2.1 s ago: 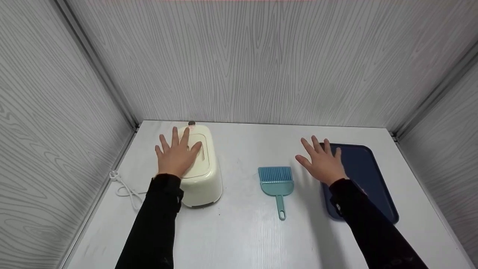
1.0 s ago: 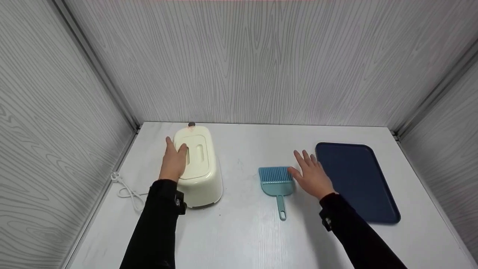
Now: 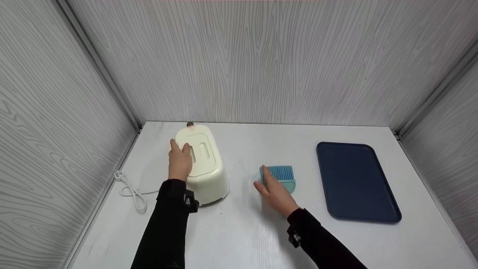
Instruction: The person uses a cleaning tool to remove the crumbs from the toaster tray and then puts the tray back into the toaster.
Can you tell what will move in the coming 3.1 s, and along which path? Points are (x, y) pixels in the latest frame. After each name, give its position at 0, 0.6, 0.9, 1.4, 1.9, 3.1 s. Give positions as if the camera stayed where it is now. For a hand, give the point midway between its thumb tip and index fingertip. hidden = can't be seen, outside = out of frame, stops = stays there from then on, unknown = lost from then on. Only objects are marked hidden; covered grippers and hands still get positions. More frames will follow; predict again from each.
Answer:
right hand: (256, 170) (247, 171) (245, 171) (243, 173) (238, 181) (227, 184)

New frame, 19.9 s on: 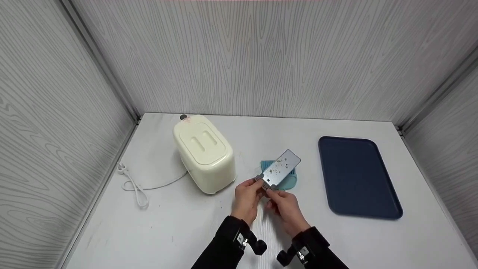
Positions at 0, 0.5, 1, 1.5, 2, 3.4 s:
metal crumb tray: (280, 169) (278, 168) (270, 164) (268, 165) stops
teal hand brush: (284, 182) (284, 182) (284, 182) (284, 182) (280, 182) (299, 177)
left hand: (260, 176) (258, 173) (251, 170) (249, 169) stops
right hand: (263, 188) (264, 189) (286, 190) (280, 202) (286, 200) (315, 163)

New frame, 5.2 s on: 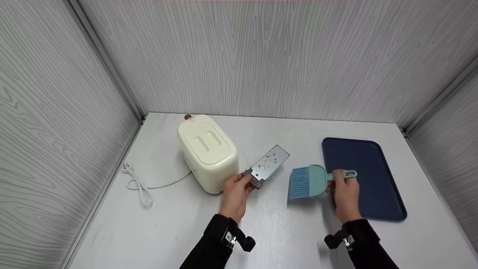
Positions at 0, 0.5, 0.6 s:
right hand: (330, 168) (338, 174) (337, 175)

